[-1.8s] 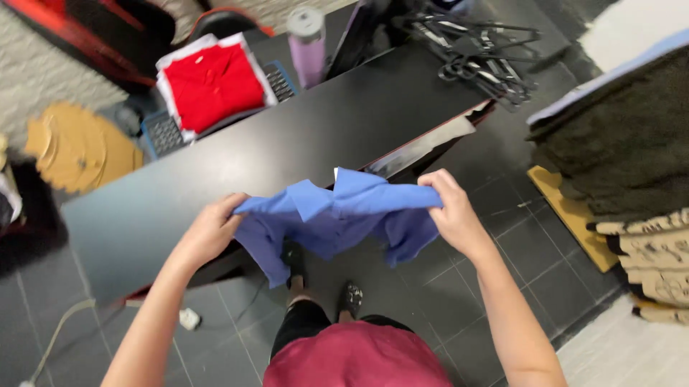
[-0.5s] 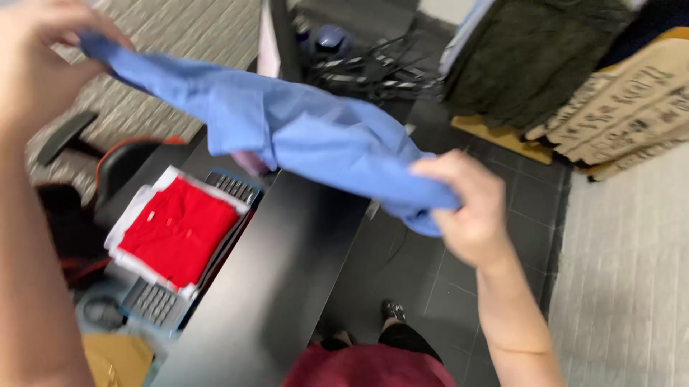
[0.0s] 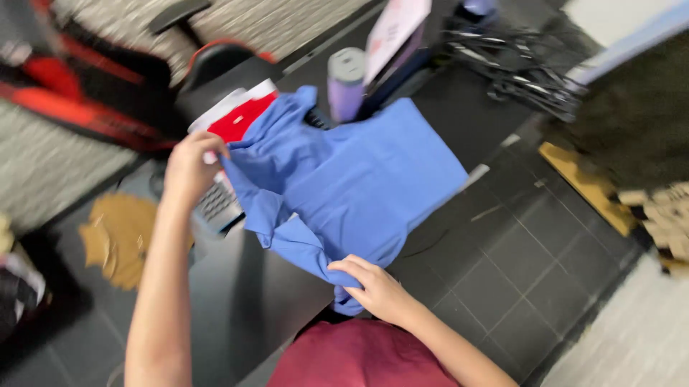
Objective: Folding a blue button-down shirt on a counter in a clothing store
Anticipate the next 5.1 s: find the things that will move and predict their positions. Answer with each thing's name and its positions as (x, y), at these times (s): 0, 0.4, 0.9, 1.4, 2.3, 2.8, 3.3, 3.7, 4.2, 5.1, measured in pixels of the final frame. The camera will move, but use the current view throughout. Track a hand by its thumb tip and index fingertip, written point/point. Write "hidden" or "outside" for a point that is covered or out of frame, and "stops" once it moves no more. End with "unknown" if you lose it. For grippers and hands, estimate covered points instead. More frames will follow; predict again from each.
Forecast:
blue button-down shirt: (344, 191) (327, 200) (333, 193) (323, 198) (292, 236) (296, 232) (290, 224) (307, 214) (318, 207) (326, 203)
left hand: (211, 169)/(226, 160) (197, 238)/(201, 231) (263, 284)/(250, 277) (261, 296)/(236, 298) (239, 323)/(215, 300) (238, 308)/(233, 300) (229, 339)/(199, 345) (252, 262)/(221, 253) (239, 253)/(210, 250) (277, 255)/(244, 250)
right hand: (350, 289)/(329, 272) (323, 322)/(304, 310) (317, 253)/(304, 248) (273, 267)/(272, 256) (238, 279)/(210, 280) (202, 288)/(183, 295) (225, 269)/(204, 261) (357, 161)/(360, 138) (374, 153)/(382, 126) (391, 161)/(394, 133)

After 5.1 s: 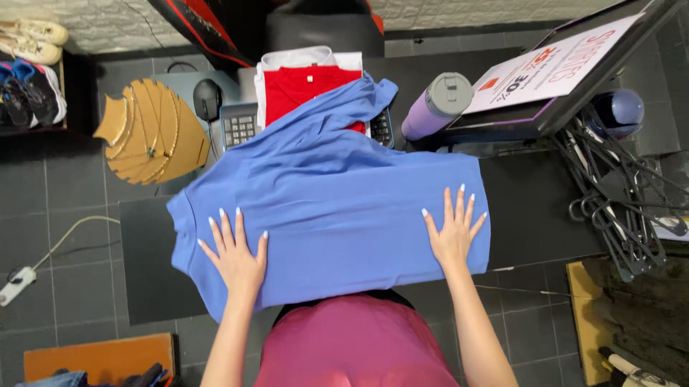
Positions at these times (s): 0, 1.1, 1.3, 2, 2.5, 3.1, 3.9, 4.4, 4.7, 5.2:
blue button-down shirt: (339, 215) (338, 221) (338, 223) (333, 230) (329, 238) (329, 256) (330, 270) (332, 255) (332, 230) (335, 211)
left hand: (265, 234)/(239, 212) (270, 242)/(242, 225) (259, 267)/(232, 252) (267, 318)/(255, 309) (284, 352)/(281, 347) outside outside/(265, 384) (235, 322)/(228, 313) (227, 266)/(219, 255) (232, 213)/(219, 215)
right hand: (425, 213)/(446, 190) (428, 216)/(441, 191) (443, 248)/(454, 224) (447, 286)/(462, 285) (456, 288)/(458, 284) (460, 305)/(462, 302) (472, 308)/(482, 297) (478, 264)/(478, 254) (466, 235)/(466, 226) (453, 213)/(454, 203)

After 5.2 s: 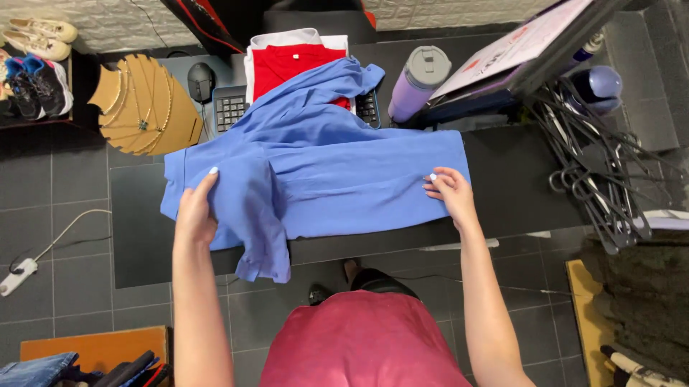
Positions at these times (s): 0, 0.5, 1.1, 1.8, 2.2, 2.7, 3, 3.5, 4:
blue button-down shirt: (318, 174) (316, 175) (304, 176) (296, 178) (304, 172) (299, 169) (303, 172) (310, 167) (311, 168)
left hand: (217, 171)/(207, 177) (212, 227)/(201, 216) (202, 230)/(201, 222) (198, 227)/(196, 221) (200, 229)/(197, 222) (204, 229)/(200, 232) (201, 226)/(196, 219) (203, 222)/(197, 218) (208, 224)/(195, 216)
right hand: (433, 179)/(435, 170) (325, 236)/(319, 224) (283, 251)/(287, 243) (338, 154)/(335, 129) (368, 163)/(372, 140) (391, 198)/(393, 182) (407, 193)/(410, 183) (427, 178)/(428, 173) (411, 172)/(419, 162)

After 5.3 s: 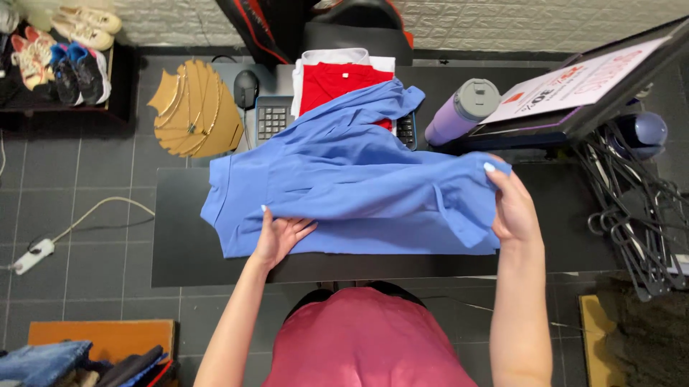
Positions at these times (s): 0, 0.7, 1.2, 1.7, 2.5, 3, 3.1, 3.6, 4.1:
blue button-down shirt: (350, 188) (351, 194) (351, 192) (352, 194) (348, 196) (349, 194) (351, 192) (354, 198) (349, 209)
left hand: (266, 202)/(305, 201) (280, 205)/(299, 205) (280, 204)/(302, 212) (267, 229)/(268, 238) (252, 233)/(259, 242) (244, 245)/(253, 254) (233, 248)/(235, 257) (313, 206)/(288, 180) (306, 232)/(280, 207)
right hand: (484, 168)/(482, 157) (436, 222)/(453, 200) (472, 205)/(477, 194) (456, 213)/(473, 211) (481, 213)/(486, 210) (494, 212)/(494, 206) (502, 213)/(504, 207) (425, 204)/(449, 181) (426, 231)/(447, 207)

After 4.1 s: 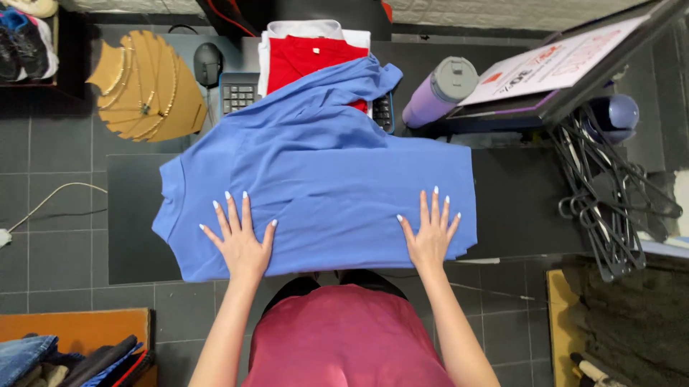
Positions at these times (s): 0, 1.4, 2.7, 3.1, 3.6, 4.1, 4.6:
blue button-down shirt: (321, 196) (318, 203) (329, 181) (335, 169) (334, 171) (332, 168) (332, 182)
left hand: (275, 221)/(246, 195) (257, 224)/(227, 200) (239, 93)/(247, 92) (272, 99)/(268, 96) (241, 87)/(246, 83) (230, 84)/(237, 84) (216, 125)/(224, 120)
right hand: (401, 217)/(422, 192) (395, 219)/(413, 195) (382, 140)/(380, 131) (395, 117)/(396, 109) (420, 123)/(423, 110) (448, 117)/(441, 107) (457, 158)/(451, 148)

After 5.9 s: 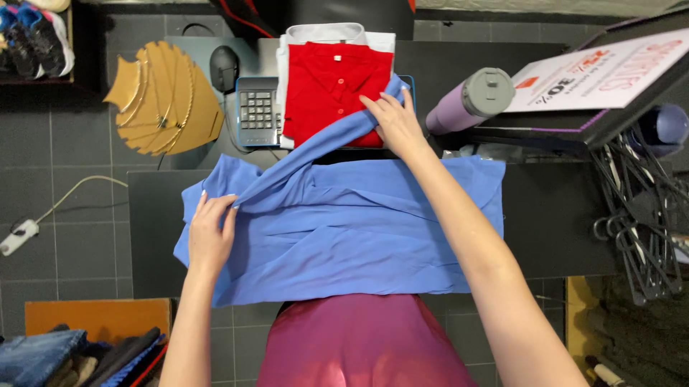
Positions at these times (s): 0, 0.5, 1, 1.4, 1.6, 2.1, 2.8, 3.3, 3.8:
left hand: (233, 208)/(238, 200) (227, 218)/(238, 208) (225, 209)/(221, 200) (235, 175)/(225, 182) (219, 173)/(219, 182) (213, 187)/(216, 190) (194, 174)/(195, 173) (201, 179)/(174, 159) (223, 178)/(215, 155)
right hand: (380, 127)/(364, 100) (418, 233)/(413, 216) (444, 229)/(451, 216) (461, 186)/(488, 192) (459, 189)/(485, 196) (451, 196)/(477, 197) (464, 195)/(493, 196) (460, 168)/(494, 147) (449, 181)/(461, 156)

